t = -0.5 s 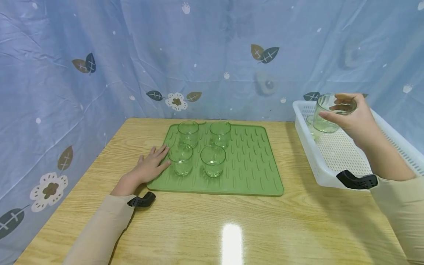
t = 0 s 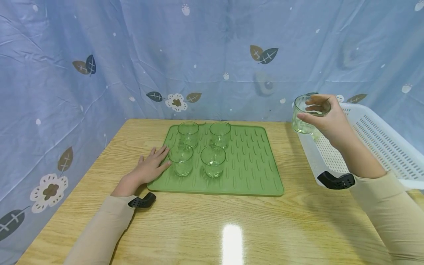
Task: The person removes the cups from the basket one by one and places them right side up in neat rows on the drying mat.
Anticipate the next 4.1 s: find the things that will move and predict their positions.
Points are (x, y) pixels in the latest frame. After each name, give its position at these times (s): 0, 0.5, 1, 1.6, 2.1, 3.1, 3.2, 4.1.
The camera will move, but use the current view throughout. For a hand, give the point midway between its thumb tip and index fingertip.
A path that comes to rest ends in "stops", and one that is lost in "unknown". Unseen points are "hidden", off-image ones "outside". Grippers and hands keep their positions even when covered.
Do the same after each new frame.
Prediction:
green glass cup: (308, 113) (284, 117) (264, 124) (258, 131) (256, 135) stops
right hand: (305, 105) (283, 109) (263, 116) (257, 122) (256, 126) (256, 128) (256, 129) (267, 122)

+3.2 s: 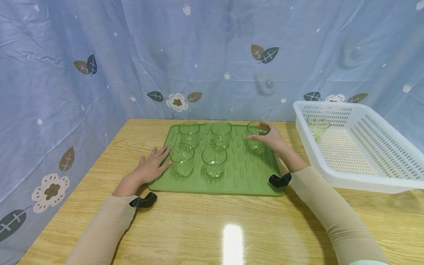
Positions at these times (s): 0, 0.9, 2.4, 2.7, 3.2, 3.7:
right hand: (257, 128) (268, 122) (297, 102) (317, 91) (334, 85) (335, 97)

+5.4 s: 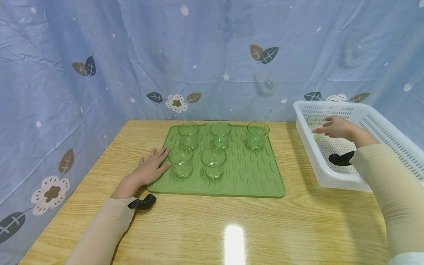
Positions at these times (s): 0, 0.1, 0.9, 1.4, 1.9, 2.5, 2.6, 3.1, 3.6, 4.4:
green glass cup: (316, 128) (316, 128) (323, 123) (330, 118) (335, 114) (334, 112) (332, 113) (318, 118) (305, 122) (275, 136)
right hand: (323, 124) (323, 124) (335, 117) (342, 110) (347, 105) (338, 102) (334, 103) (320, 108) (301, 113) (269, 128)

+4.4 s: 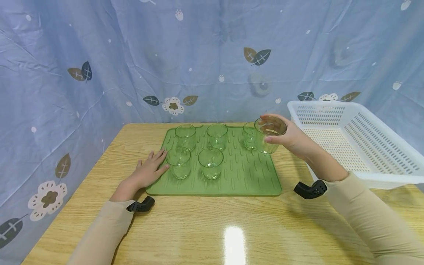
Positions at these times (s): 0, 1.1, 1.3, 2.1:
green glass cup: (269, 135) (252, 155) (252, 155) (251, 161)
right hand: (263, 128) (249, 151) (248, 153) (248, 157)

